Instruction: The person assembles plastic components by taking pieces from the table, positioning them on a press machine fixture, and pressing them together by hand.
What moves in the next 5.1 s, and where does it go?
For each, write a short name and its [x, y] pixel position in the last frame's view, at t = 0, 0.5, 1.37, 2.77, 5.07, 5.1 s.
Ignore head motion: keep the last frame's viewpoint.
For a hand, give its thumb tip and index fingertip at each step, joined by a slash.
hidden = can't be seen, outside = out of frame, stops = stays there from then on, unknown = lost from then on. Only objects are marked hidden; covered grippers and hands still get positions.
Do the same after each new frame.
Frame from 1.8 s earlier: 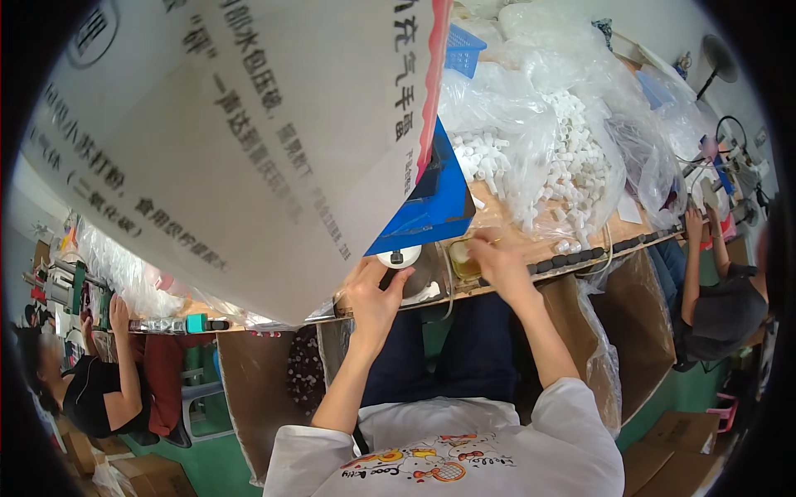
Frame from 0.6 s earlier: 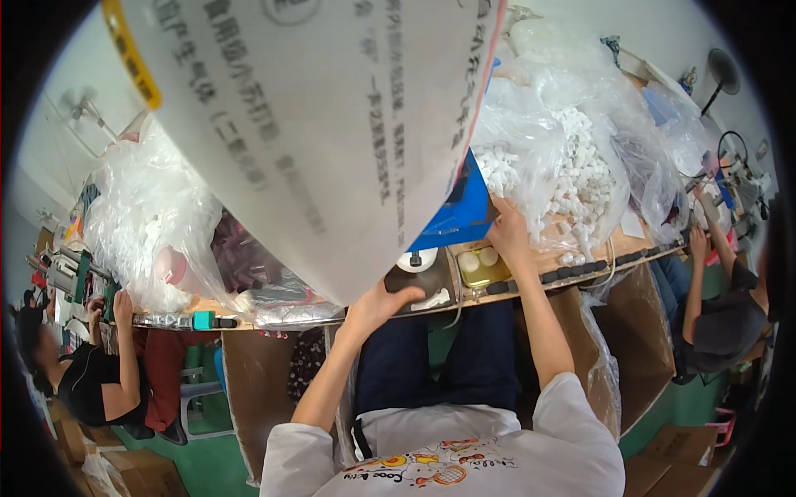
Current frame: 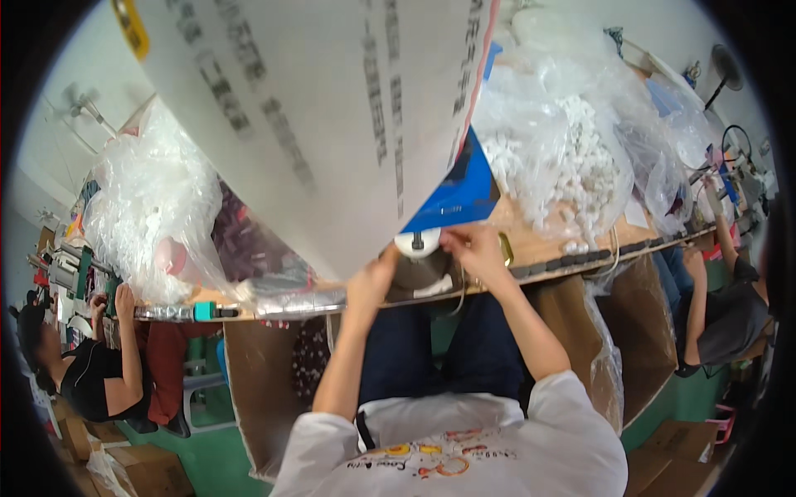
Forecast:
dark maroon plastic tube: hidden hidden [372, 255] [402, 260] hidden hidden
left hand: [400, 253]/[392, 239] [344, 233]/[340, 226] [405, 245]/[395, 232] [426, 269]/[413, 249] [431, 259]/[419, 246] [430, 259]/[418, 244]
right hand: [445, 243]/[440, 241] [422, 260]/[418, 254] [521, 235]/[519, 228] [474, 187]/[477, 185] [474, 239]/[474, 228] [465, 239]/[465, 228]

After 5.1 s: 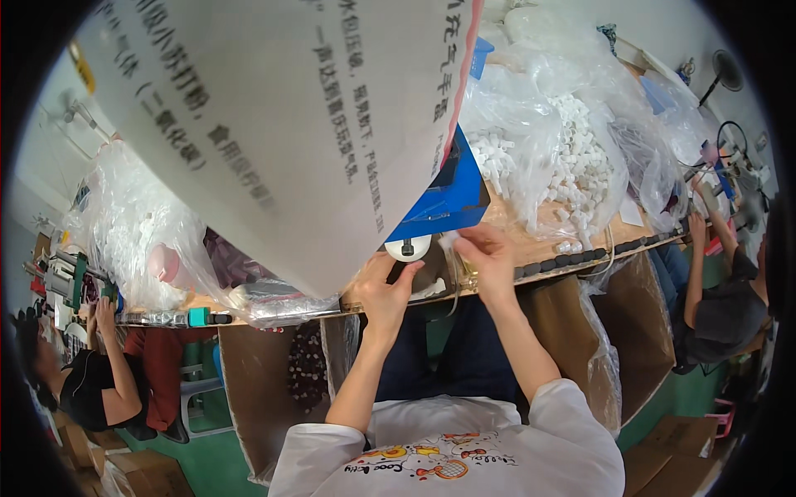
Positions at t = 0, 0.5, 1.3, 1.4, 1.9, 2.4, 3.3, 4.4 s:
left hand: [420, 263]/[406, 248] [413, 261]/[401, 258] [405, 279]/[384, 250] [408, 267]/[392, 242] [295, 303]/[275, 280] [336, 230]/[329, 223] [415, 264]/[407, 251] [418, 264]/[409, 248]
right hand: [455, 242]/[454, 230] [421, 263]/[412, 259] [460, 180]/[470, 174] [453, 184]/[465, 177] [446, 217]/[443, 203] [400, 260]/[410, 247] [486, 247]/[477, 241] [459, 217]/[456, 208]

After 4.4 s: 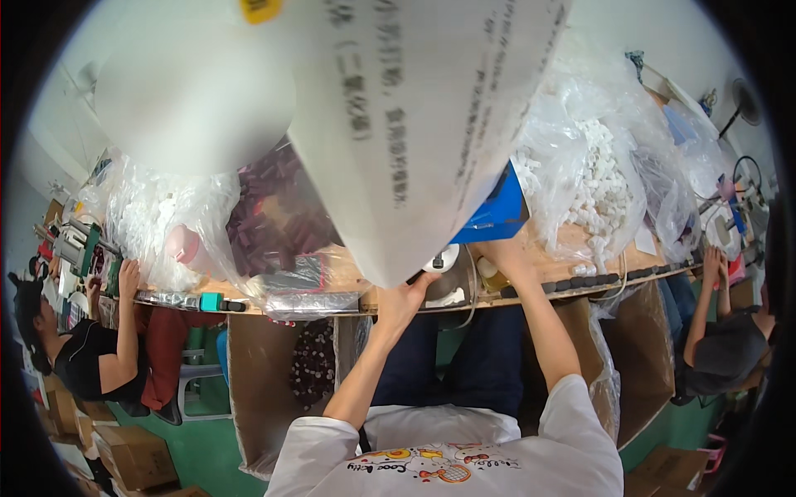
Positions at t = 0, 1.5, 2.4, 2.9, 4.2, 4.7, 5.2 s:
left hand: [436, 273]/[428, 256] [429, 273]/[422, 261] [429, 275]/[425, 265] [432, 283]/[421, 261] [404, 282]/[400, 260] [420, 263]/[416, 243] [431, 278]/[427, 256]
right hand: [478, 230]/[476, 221] [571, 233]/[572, 221] [442, 266]/[439, 255] [479, 215]/[476, 206] [439, 261]/[436, 251] [580, 237]/[578, 222] [582, 254]/[576, 244]

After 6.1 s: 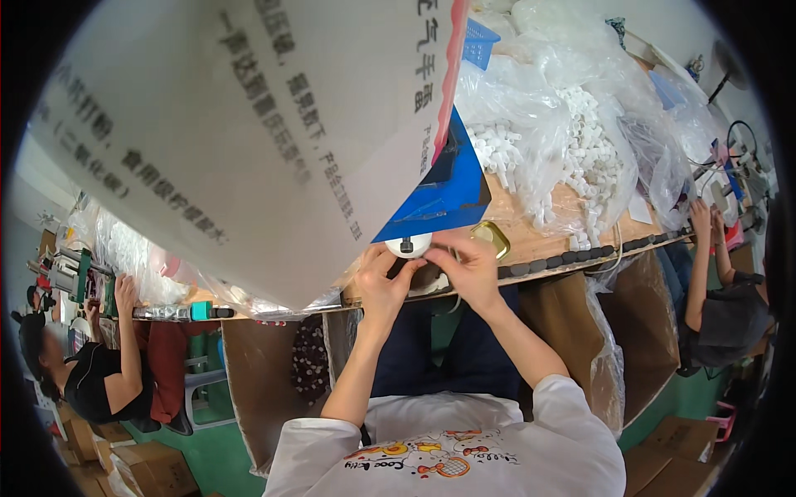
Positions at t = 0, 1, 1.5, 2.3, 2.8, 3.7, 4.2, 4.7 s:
left hand: [418, 260]/[408, 246] [407, 270]/[384, 235] [420, 263]/[411, 245] [306, 237]/[307, 221] [410, 260]/[405, 243] [418, 264]/[413, 249] [417, 260]/[413, 246] [412, 257]/[406, 243]
right hand: [430, 258]/[426, 248] [451, 194]/[452, 191] [456, 212]/[450, 201] [410, 254]/[411, 240] [548, 220]/[553, 214] [470, 243]/[466, 233] [420, 249]/[413, 243] [429, 254]/[414, 244]

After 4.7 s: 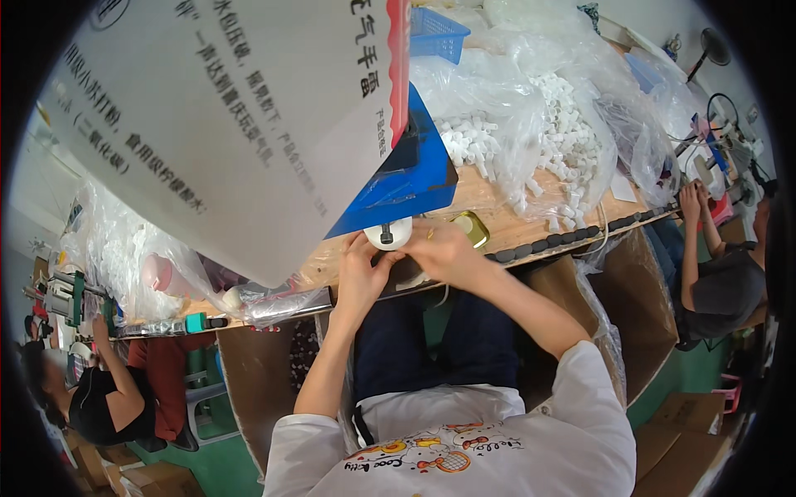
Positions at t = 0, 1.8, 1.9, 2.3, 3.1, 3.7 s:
left hand: [397, 252]/[391, 238] [348, 260]/[342, 239] [342, 258]/[339, 241] [399, 256]/[391, 239] [249, 263]/[238, 266] [385, 250]/[374, 231]
right hand: [413, 247]/[396, 238] [461, 171]/[459, 159] [461, 171]/[459, 159] [439, 194]/[437, 182] [397, 243]/[398, 239] [545, 181]/[549, 175]

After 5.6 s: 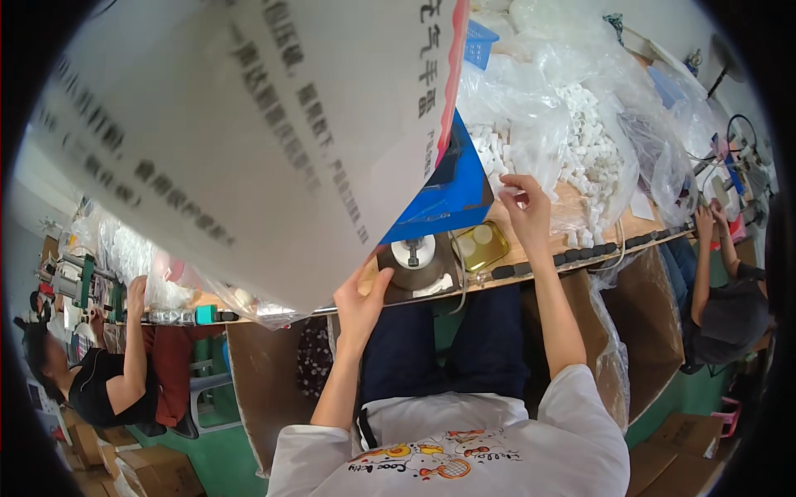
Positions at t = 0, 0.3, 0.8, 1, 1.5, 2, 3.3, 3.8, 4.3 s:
dark maroon plastic tube: hidden hidden hidden hidden [376, 259] [396, 271] [391, 270] hidden hidden
left hand: [393, 270]/[375, 242] [399, 260]/[394, 249] [269, 283]/[258, 279] [301, 237]/[279, 229] [402, 257]/[398, 243] [418, 263]/[405, 248] [405, 269]/[396, 248] [294, 335]/[281, 325] [314, 236]/[306, 229]
right hand: [500, 194]/[501, 181] [443, 238]/[439, 231] [418, 260]/[402, 247] [409, 267]/[385, 244] [549, 196]/[554, 191] [471, 241]/[468, 224] [495, 214]/[493, 201] [422, 247]/[415, 236] [499, 231]/[503, 219]

